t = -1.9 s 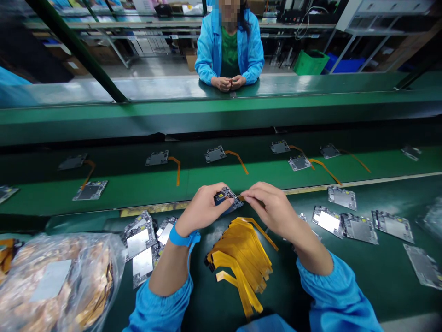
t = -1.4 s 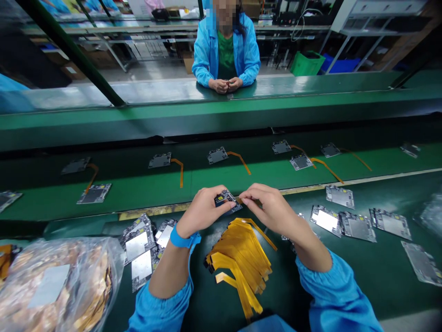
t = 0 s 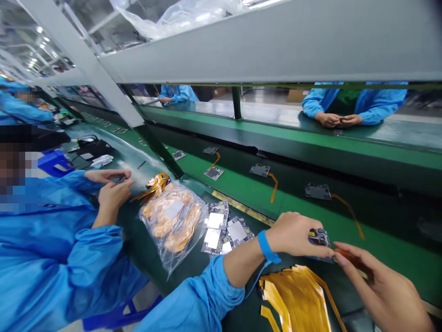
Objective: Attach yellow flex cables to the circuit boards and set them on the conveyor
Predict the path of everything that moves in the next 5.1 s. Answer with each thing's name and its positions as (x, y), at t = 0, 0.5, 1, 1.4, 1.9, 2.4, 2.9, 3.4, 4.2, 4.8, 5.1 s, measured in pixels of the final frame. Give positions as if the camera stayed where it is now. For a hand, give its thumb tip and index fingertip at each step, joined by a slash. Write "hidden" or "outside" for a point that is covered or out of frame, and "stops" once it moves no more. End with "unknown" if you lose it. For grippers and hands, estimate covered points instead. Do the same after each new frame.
circuit board with metal shield: (320, 242) (372, 238) stops
circuit board with metal shield: hidden hidden outside outside (344, 293) (324, 231) (327, 235) (327, 234) (314, 212) (314, 215) (312, 223)
yellow flex cable: (356, 262) (380, 249) stops
yellow flex cable: hidden hidden hidden hidden hidden hidden hidden hidden hidden (292, 275) (347, 300)
left hand: (337, 259)/(317, 245) (303, 202)/(302, 191) (310, 211)/(308, 205) (316, 216)/(313, 211) (347, 271)/(349, 257) (324, 230)/(310, 236) (328, 238)/(317, 244) (327, 238)/(315, 242) (311, 212)/(297, 213) (317, 215)/(309, 219) (319, 225)/(308, 228)
right hand: (339, 263)/(334, 251) (381, 238)/(390, 228) (407, 330)/(409, 323) outside (361, 292)/(374, 323) (354, 250)/(352, 243) (351, 248)/(345, 242) (348, 249)/(340, 246) (271, 287)/(277, 290) (292, 278)/(292, 287) (325, 266)/(317, 262)

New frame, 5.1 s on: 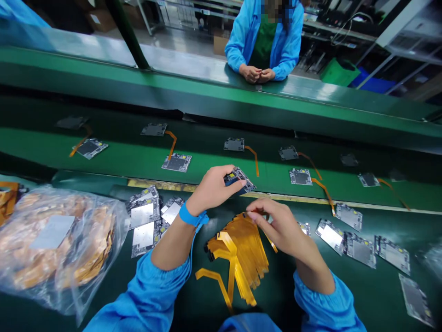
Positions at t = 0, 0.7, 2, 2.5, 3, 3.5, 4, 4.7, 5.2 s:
circuit board with metal shield: (239, 181) (255, 190) (255, 190) (249, 192) (272, 181) stops
circuit board with metal shield: (177, 162) (177, 162) (177, 162) (177, 162) (177, 162) (216, 167) (218, 168) (222, 167) (238, 178)
yellow flex cable: (266, 231) (301, 201) (301, 202) (284, 199) (289, 191) (308, 201) stops
yellow flex cable: (219, 279) (219, 279) (219, 279) (219, 279) (219, 279) (219, 279) hidden hidden (272, 215)
left hand: (244, 181)/(237, 186) (252, 191)/(240, 196) (254, 195)/(237, 196) (251, 196)/(241, 197) (222, 172)/(224, 164) (213, 174)/(223, 162) (219, 172)/(219, 172) (225, 166)/(221, 168) (241, 178)/(240, 180)
right hand: (251, 214)/(245, 213) (267, 194)/(262, 195) (263, 197)/(257, 200) (259, 197)/(255, 198) (273, 184)/(271, 183) (225, 247)/(227, 245) (195, 282)/(199, 281) (201, 279)/(203, 279) (260, 201)/(255, 203)

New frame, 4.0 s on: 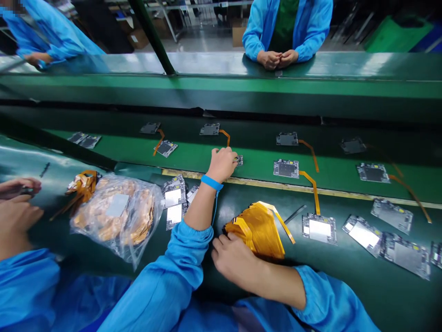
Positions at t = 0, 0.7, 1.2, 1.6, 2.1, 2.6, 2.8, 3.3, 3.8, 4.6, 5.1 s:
circuit board with metal shield: (235, 160) (240, 150) (279, 154) (285, 157) (282, 154) (293, 170) (292, 173) (291, 175) (286, 178) (277, 177) (273, 176)
yellow flex cable: hidden hidden (286, 200) (292, 195) (301, 189) (311, 181) (312, 185) (310, 186) (309, 188) (304, 183) (300, 179)
left hand: (235, 162)/(236, 162) (239, 155)/(236, 157) (253, 166)/(253, 168) (257, 169)/(257, 171) (253, 162)/(251, 164) (261, 178)/(253, 183) (262, 180)/(255, 185) (263, 181)/(255, 186) (264, 186)/(253, 189) (266, 185)/(248, 186) (268, 181)/(264, 175)
right hand: (214, 257)/(217, 257) (217, 252)/(219, 253) (271, 187)/(266, 190) (266, 189)/(261, 192) (253, 200)/(248, 203) (284, 181)/(278, 176) (282, 181)/(275, 182) (280, 182)/(273, 183) (277, 185)/(270, 189) (276, 186)/(271, 175) (275, 185)/(272, 171)

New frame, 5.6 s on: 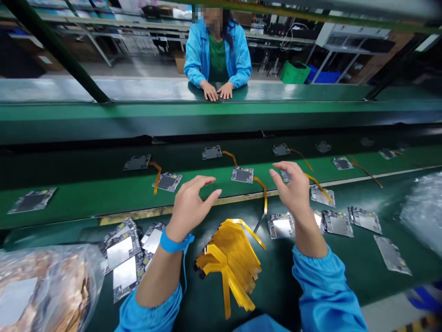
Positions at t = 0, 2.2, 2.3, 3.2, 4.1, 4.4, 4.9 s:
circuit board with metal shield: (281, 226) hidden (175, 181) (188, 185) (211, 192) stops
yellow flex cable: hidden hidden hidden (225, 230) hidden hidden (245, 207)
right hand: (273, 171)/(272, 168) (213, 259)/(214, 244) (214, 258)/(213, 243) (217, 240)/(219, 238) (226, 206)/(223, 208) (226, 206)/(222, 208) (230, 204)/(226, 209)

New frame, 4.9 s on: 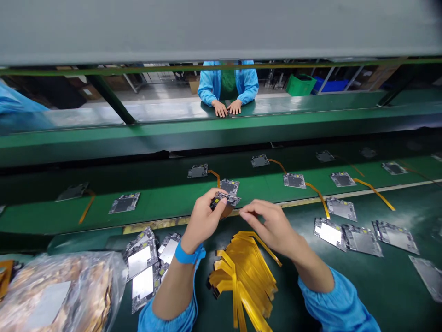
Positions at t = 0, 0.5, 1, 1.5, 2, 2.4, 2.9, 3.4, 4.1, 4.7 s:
circuit board with metal shield: (225, 202) (236, 210) (235, 211) (236, 213) (234, 212) (234, 212) (235, 213) (236, 215) (235, 217) (217, 197)
yellow flex cable: (258, 218) (264, 208) (263, 210) (262, 212) (261, 214) (261, 215) (263, 217) (263, 216) (260, 209) (229, 197)
left hand: (225, 198)/(227, 198) (234, 206)/(236, 209) (236, 206)/(238, 209) (236, 208)/(239, 211) (239, 213)/(237, 213) (240, 213)/(237, 213) (240, 214)/(238, 215) (240, 214)/(232, 218) (236, 206)/(238, 204) (207, 191)/(208, 187)
right hand: (243, 215)/(239, 219) (247, 204)/(245, 209) (247, 205)/(244, 210) (247, 207)/(245, 214) (246, 210)/(244, 216) (246, 211)/(244, 218) (247, 212)/(245, 220) (247, 212)/(245, 221) (246, 208)/(243, 200) (245, 188)/(243, 179)

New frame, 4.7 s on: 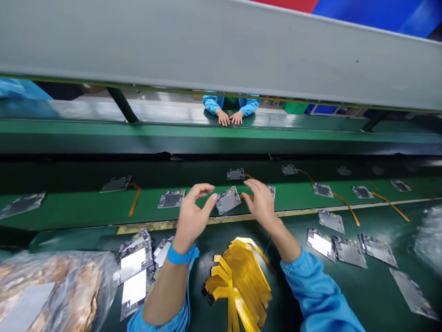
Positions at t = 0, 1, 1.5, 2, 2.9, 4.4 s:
circuit board with metal shield: (271, 192) (275, 192) (249, 213) (224, 215) (180, 208) (256, 210)
yellow flex cable: hidden hidden hidden hidden (235, 244) (263, 214)
left hand: (214, 195)/(214, 191) (217, 197)/(219, 202) (232, 208)/(232, 204) (237, 213)/(230, 223) (220, 196)/(219, 197) (239, 212)/(233, 219)
right hand: (246, 196)/(244, 187) (280, 198)/(287, 192) (266, 203)/(267, 200) (248, 211)/(245, 211) (224, 241)/(223, 236) (254, 209)/(250, 212)

